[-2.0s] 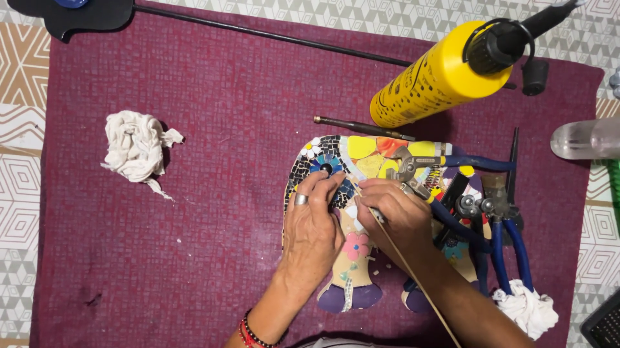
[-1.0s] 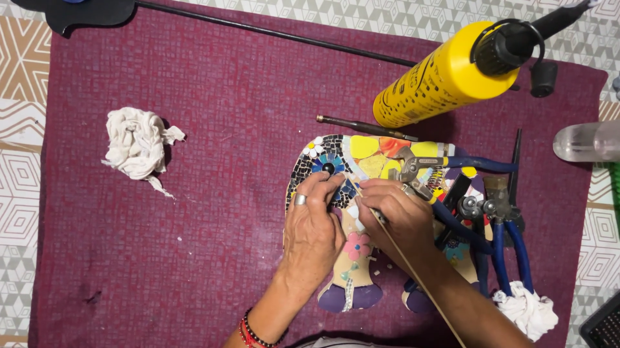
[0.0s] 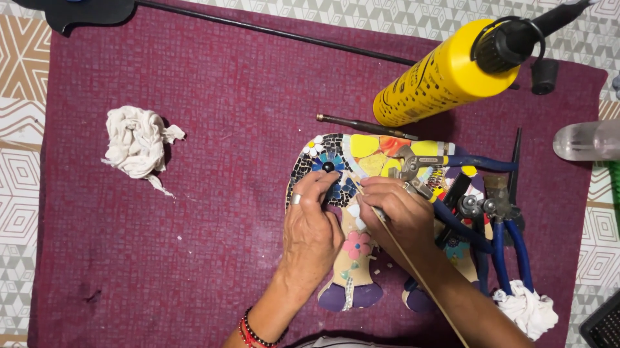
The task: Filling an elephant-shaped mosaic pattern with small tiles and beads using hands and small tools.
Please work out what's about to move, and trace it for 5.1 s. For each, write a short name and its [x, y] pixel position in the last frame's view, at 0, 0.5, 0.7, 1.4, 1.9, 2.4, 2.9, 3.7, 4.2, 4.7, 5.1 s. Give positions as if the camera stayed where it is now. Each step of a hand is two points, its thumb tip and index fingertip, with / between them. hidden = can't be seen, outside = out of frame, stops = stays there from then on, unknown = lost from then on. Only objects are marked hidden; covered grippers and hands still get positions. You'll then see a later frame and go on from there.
long thin wooden skewer: [412, 264] [413, 263] [408, 248] [446, 260] [464, 253] [459, 280] [431, 270] [442, 264] [389, 245] [394, 242] [494, 242]
left hand: [320, 209]/[329, 181] [319, 207]/[327, 183] [330, 205]/[339, 184] [332, 210]/[349, 182] [346, 212]/[359, 187] [333, 205]/[347, 180] [333, 203]/[332, 178] [331, 203]/[327, 174] [325, 200]/[326, 173] [324, 200]/[326, 174] [322, 205]/[322, 174]
right hand: [356, 195]/[361, 201] [372, 191]/[376, 186] [394, 198]/[384, 180] [390, 187]/[405, 202] [402, 194]/[416, 207] [392, 206]/[402, 216] [381, 211]/[397, 215] [380, 195]/[399, 206] [355, 180]/[366, 196] [362, 172]/[369, 186] [392, 184]/[386, 170]

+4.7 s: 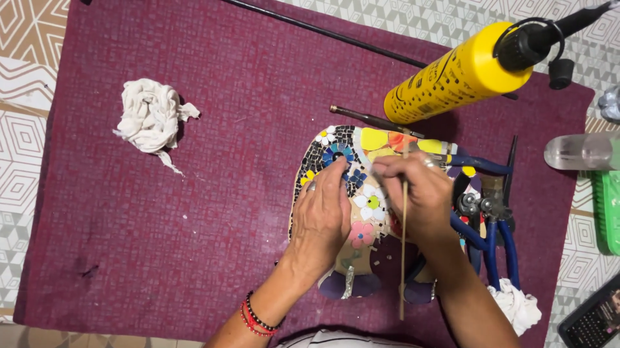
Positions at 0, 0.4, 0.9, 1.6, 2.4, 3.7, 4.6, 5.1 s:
long thin wooden skewer: [404, 230] [500, 231] [450, 248] [450, 248] [449, 248] [536, 260] [455, 264] [459, 250]
left hand: [339, 186]/[344, 160] [336, 191]/[341, 160] [332, 192]/[335, 159] [330, 194]/[332, 157] [330, 196]/[333, 157] [348, 192]/[361, 161] [389, 235]/[394, 233] [375, 219]/[378, 219]
right hand: [376, 162]/[382, 176] [405, 174]/[400, 161] [373, 184]/[380, 191] [371, 183]/[377, 189] [377, 182]/[381, 190] [447, 178]/[430, 176] [405, 202]/[410, 211] [408, 197]/[411, 206]

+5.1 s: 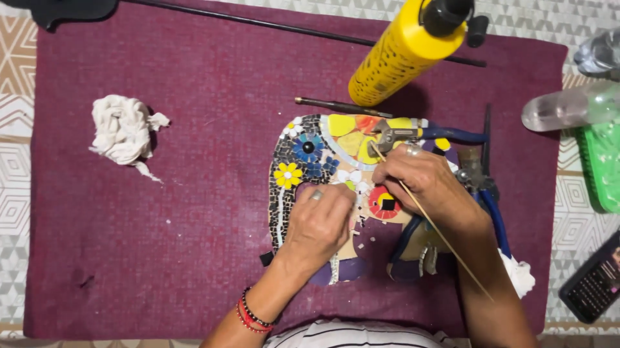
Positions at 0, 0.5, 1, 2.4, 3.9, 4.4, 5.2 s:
long thin wooden skewer: [432, 222] [466, 227] [444, 238] [426, 247] [431, 232] [429, 236] [405, 228]
tiny black mosaic tile: hidden hidden hidden hidden [352, 193] [352, 195] [333, 189]
left hand: [347, 202]/[352, 202] [333, 188]/[346, 182] [330, 187]/[346, 174] [318, 185]/[328, 174] [347, 200]/[324, 183] [346, 199]/[321, 184] [330, 196]/[305, 190]
right hand: [379, 177]/[382, 185] [399, 177]/[402, 185] [381, 191]/[380, 196] [355, 208]/[370, 217] [366, 200]/[372, 197] [358, 199]/[384, 211] [334, 196]/[366, 200]

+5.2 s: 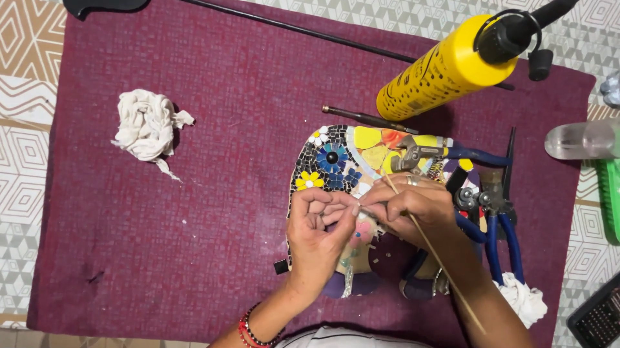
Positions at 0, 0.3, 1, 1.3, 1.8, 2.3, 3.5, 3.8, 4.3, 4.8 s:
long thin wooden skewer: [434, 252] [423, 246] [427, 247] [424, 248] [423, 241] [395, 210] [392, 215] [387, 213] [384, 218] [393, 212]
tiny black mosaic tile: [359, 205] [356, 203] [361, 202] [358, 198] [363, 188] [345, 164] [345, 165] [345, 165] [345, 166] hidden
left hand: [354, 212]/[330, 204] [353, 209]/[328, 203] [357, 211]/[337, 205] [352, 207]/[336, 201] [343, 204]/[332, 201] [342, 208]/[342, 206] stops
right hand: [360, 213]/[394, 220] [360, 209]/[398, 218] [369, 207]/[400, 217] [360, 206]/[397, 213] [362, 187]/[398, 205] [354, 158]/[373, 179] [358, 156]/[371, 179] [356, 157]/[368, 178] [358, 159]/[364, 177] [359, 161]/[372, 179]

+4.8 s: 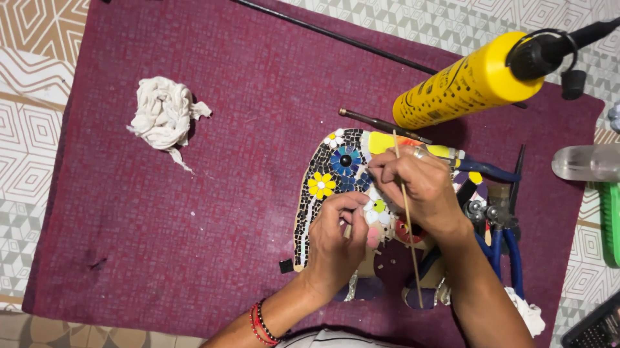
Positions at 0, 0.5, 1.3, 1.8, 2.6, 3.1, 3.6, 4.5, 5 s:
long thin wooden skewer: [408, 218] [447, 267] [455, 258] [440, 273] [448, 256] [458, 267] [460, 266] [466, 265] [469, 269]
left hand: [355, 210]/[355, 206] [369, 211]/[371, 196] [370, 211]/[372, 197] [369, 211]/[372, 195] [369, 209]/[377, 194] [372, 213]/[378, 197] [382, 214]/[374, 192] [378, 214]/[354, 197] [380, 211]/[357, 201]
right hand: [376, 165]/[390, 183] [398, 207]/[414, 223] [404, 205]/[418, 219] [390, 208]/[406, 225] [405, 199]/[418, 215] [402, 205]/[415, 223] [396, 210]/[424, 230] [400, 215]/[429, 229] [407, 204]/[437, 234]

